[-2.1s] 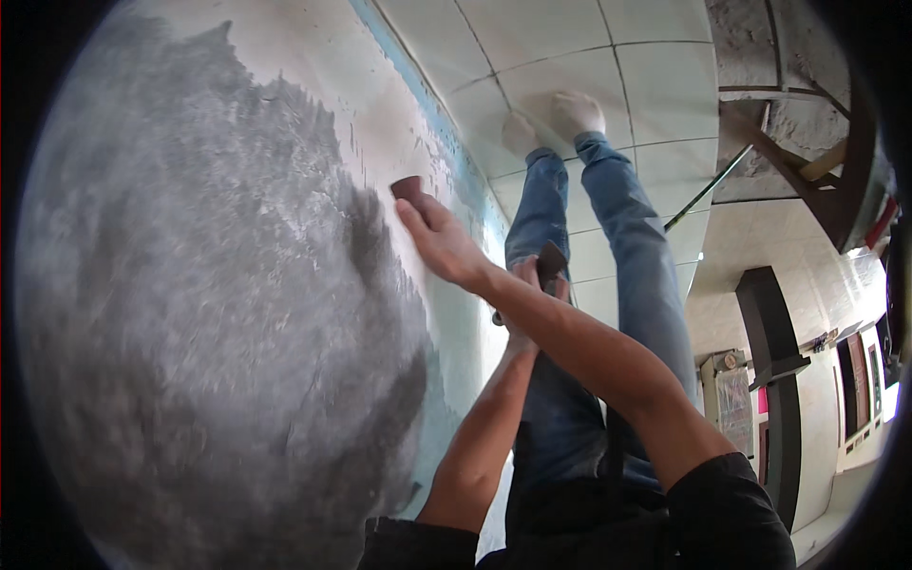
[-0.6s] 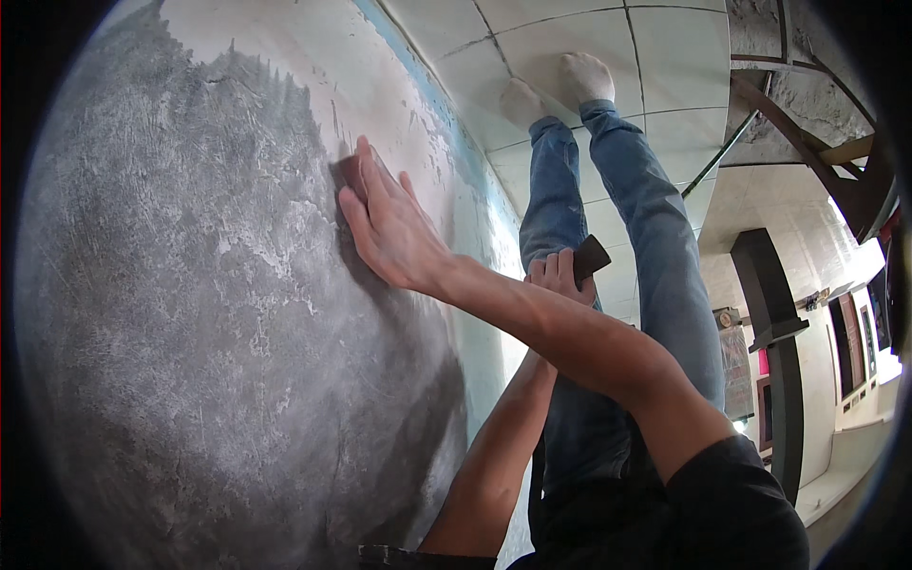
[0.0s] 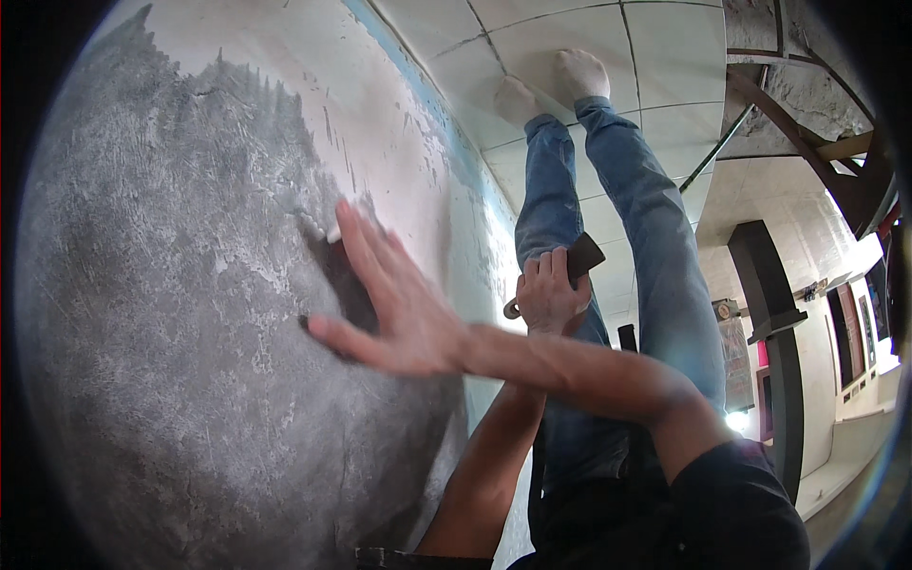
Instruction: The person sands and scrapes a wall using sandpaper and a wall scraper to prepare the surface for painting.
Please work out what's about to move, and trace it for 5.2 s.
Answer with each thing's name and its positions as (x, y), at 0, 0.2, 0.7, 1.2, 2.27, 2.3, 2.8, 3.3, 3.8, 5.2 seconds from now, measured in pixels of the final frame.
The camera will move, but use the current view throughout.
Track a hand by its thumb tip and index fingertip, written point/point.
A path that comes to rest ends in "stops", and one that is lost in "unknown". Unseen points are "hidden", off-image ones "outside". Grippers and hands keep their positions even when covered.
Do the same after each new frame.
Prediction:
reddish-brown sandpaper piece: (346, 224) (358, 193) (354, 229) (362, 173) (382, 178) (380, 185) (370, 219) (384, 155) (383, 206) (370, 190)
right hand: (314, 311)/(350, 181) (308, 282)/(353, 158) (316, 301)/(357, 181) (316, 227)/(380, 132) (336, 259)/(365, 187) (333, 256)/(364, 188) (341, 276)/(361, 202) (357, 208)/(369, 165) (367, 238)/(366, 196) (378, 222)/(374, 196)

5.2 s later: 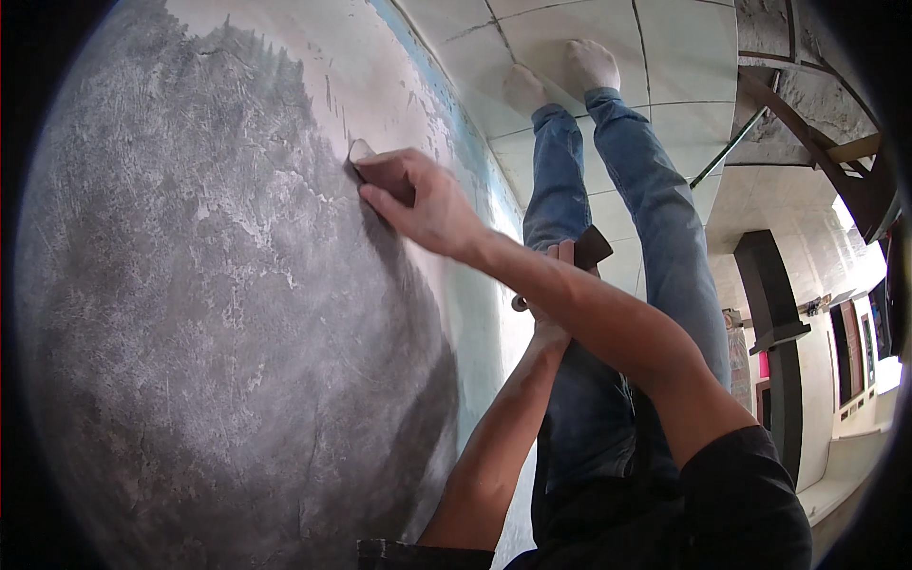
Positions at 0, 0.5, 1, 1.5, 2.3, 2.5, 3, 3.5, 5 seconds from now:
reddish-brown sandpaper piece: (365, 162) (420, 158) (363, 124) (384, 195) (366, 255) (368, 208) (359, 248) (380, 196) (379, 204)
metal wall scraper: (589, 251) (518, 301) (596, 242) (592, 249) (581, 253) (586, 251) (583, 253) (592, 253) (590, 251)
right hand: (371, 194)/(369, 169) (407, 133)/(398, 132) (372, 149)/(354, 116) (397, 238)/(384, 182) (371, 268)/(373, 197) (371, 243)/(380, 170) (393, 276)/(369, 216) (389, 241)/(397, 162) (398, 236)/(380, 213)

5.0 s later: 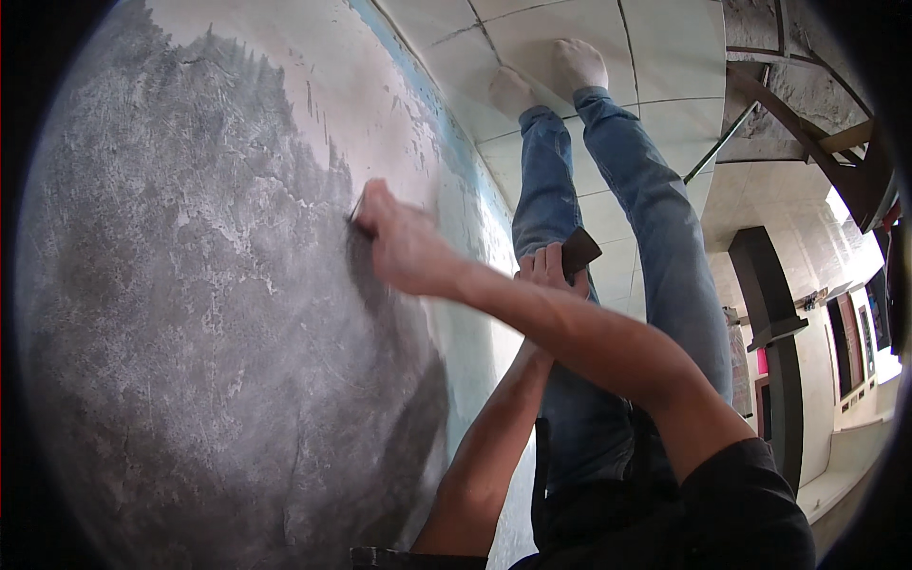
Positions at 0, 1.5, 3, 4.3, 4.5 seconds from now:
reddish-brown sandpaper piece: (361, 211) (343, 243) (336, 166) (350, 135) (345, 195)
right hand: (380, 242)/(362, 220) (359, 282)/(348, 225) (299, 200)/(333, 138) (316, 162)/(326, 125) (322, 216)/(332, 167)

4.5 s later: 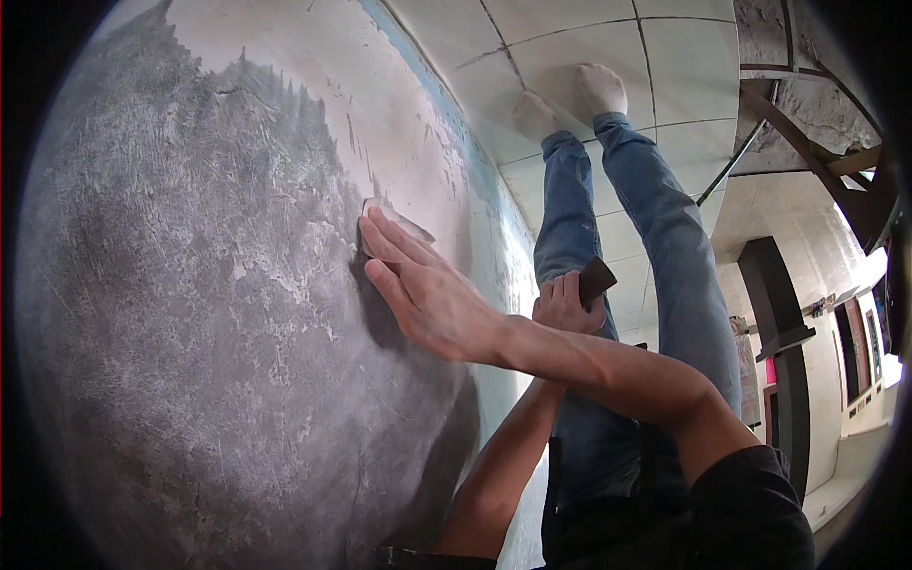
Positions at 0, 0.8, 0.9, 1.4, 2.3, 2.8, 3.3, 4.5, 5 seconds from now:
reddish-brown sandpaper piece: (392, 228) (388, 216) (375, 164) (376, 154) (380, 178) (371, 149) (378, 187) (370, 126) (375, 110)
right hand: (371, 251)/(376, 197) (353, 249)/(358, 186) (340, 190)/(356, 139) (337, 188)/(346, 147) (330, 200)/(349, 147) (292, 195)/(340, 108) (290, 251)/(340, 133) (284, 203)/(343, 93) (321, 199)/(354, 98)

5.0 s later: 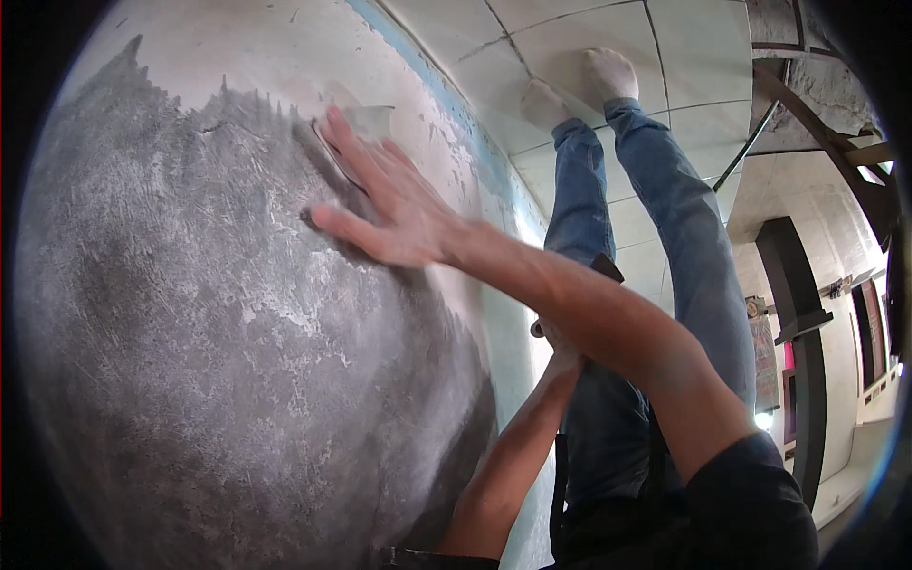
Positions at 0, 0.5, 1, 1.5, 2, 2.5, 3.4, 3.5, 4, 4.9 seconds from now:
reddish-brown sandpaper piece: (361, 134) (371, 196) (392, 230) (383, 191) (375, 172) (400, 231) (402, 225) (385, 171) (391, 221) (390, 204)
right hand: (316, 234)/(339, 120) (347, 281)/(353, 166) (376, 329)/(368, 209) (348, 292)/(364, 179) (329, 270)/(365, 154) (359, 321)/(382, 199) (360, 318)/(382, 190) (315, 252)/(361, 137) (336, 318)/(363, 190) (370, 249)/(360, 198)

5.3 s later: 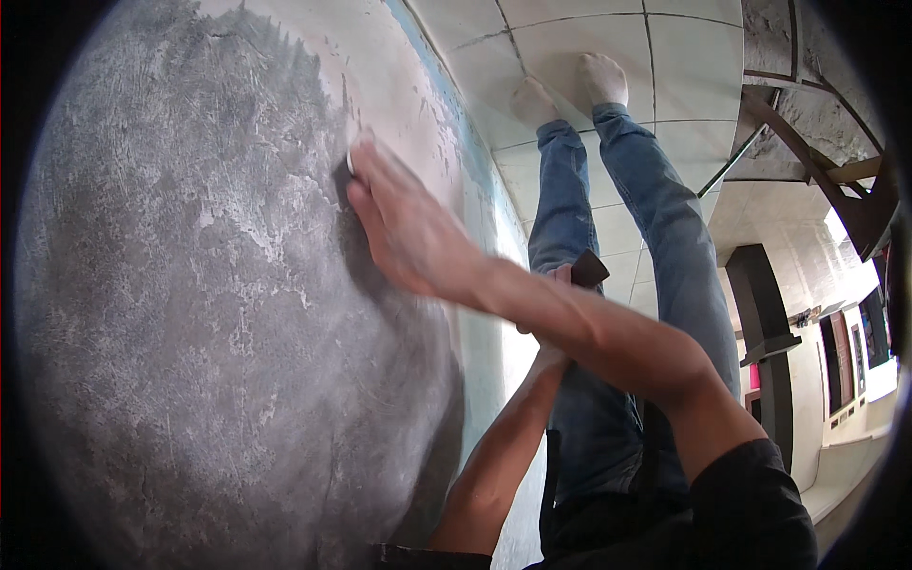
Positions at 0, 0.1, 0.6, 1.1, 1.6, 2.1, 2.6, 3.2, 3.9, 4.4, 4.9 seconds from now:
reddish-brown sandpaper piece: (362, 154) (347, 158) (326, 121) (344, 110) (327, 126) (358, 198) (348, 115) (325, 144) (345, 115) (349, 136) (321, 148)
metal wall scraper: (587, 271) (583, 270) (568, 257) (582, 256) (573, 263) (574, 273) (512, 325) (568, 261) (579, 255) (575, 262) (567, 271)
left hand: (586, 292)/(565, 274) (586, 287)/(561, 267) (565, 301)/(549, 275) (577, 295)/(555, 269) (581, 291)/(559, 271) (573, 290)/(550, 264) (572, 299)/(549, 273) (568, 309)/(552, 281) (580, 294)/(552, 259) (561, 285)/(558, 276) (570, 289)/(547, 262)
right hand: (340, 181)/(345, 144) (345, 179)/(352, 139) (312, 156)/(321, 142) (323, 138)/(332, 131) (319, 133)/(326, 134) (339, 229)/(345, 194) (336, 158)/(336, 137) (345, 186)/(344, 128) (336, 176)/(340, 122) (327, 186)/(334, 177) (310, 178)/(316, 171)

